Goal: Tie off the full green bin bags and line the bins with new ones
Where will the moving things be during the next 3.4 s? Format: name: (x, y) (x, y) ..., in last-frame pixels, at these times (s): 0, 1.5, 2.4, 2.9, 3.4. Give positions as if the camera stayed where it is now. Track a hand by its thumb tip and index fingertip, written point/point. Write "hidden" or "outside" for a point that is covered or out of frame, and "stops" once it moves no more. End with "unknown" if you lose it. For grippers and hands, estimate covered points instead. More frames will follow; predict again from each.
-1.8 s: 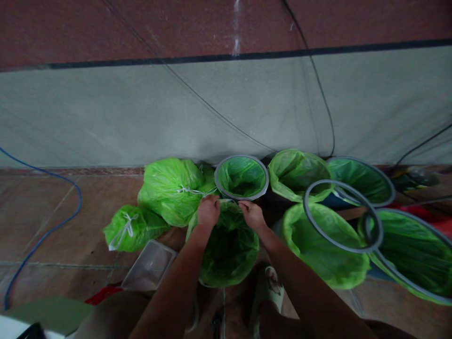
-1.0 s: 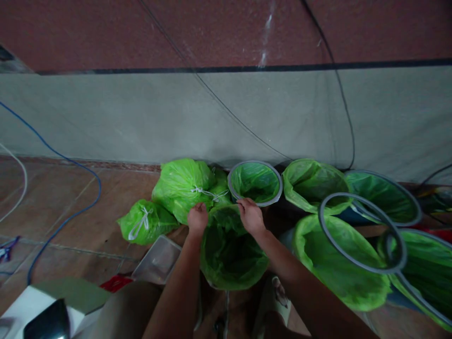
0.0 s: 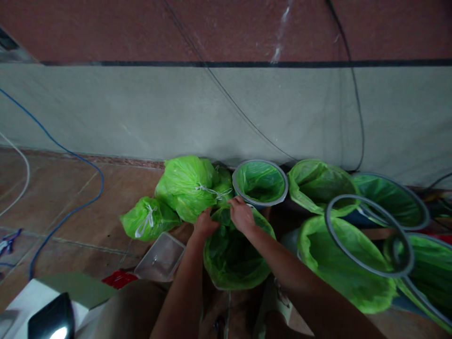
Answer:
grey bin rim ring: (369, 235) (368, 218) (245, 246) (245, 245) (239, 246)
left hand: (217, 224)/(211, 208) (224, 213)/(220, 212) (220, 210)/(221, 214) (220, 216)/(222, 218) (213, 224)/(214, 227)
right hand: (233, 208)/(227, 204) (355, 253)/(344, 247) (283, 237)/(281, 238) (276, 240)/(277, 241) (269, 241)/(270, 241)

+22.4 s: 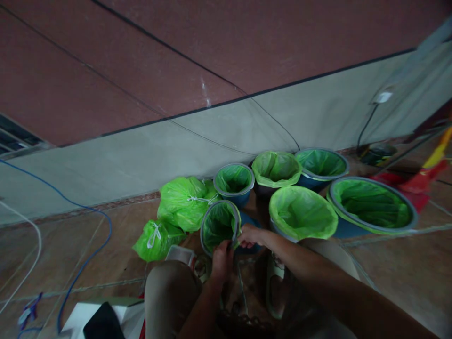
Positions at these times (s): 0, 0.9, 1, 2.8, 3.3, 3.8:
green bin liner: (219, 228) (220, 229) (220, 229) (221, 242) (225, 248) (233, 248)
grey bin rim ring: (220, 229) (220, 230) (220, 231) (223, 244) (226, 250) (234, 249)
small blue bin: (234, 233) (236, 236) (236, 236) (241, 247) (243, 252) (246, 255)
left hand: (232, 249)/(233, 242) (228, 259)/(233, 253) (228, 258)/(234, 253) (244, 248)/(244, 244) (246, 264)/(245, 257) (246, 282)/(252, 277)
right hand: (237, 243)/(238, 240) (239, 235)/(240, 234) (239, 233)/(241, 233) (239, 225)/(240, 229) (238, 221)/(241, 227) (245, 228)/(248, 227)

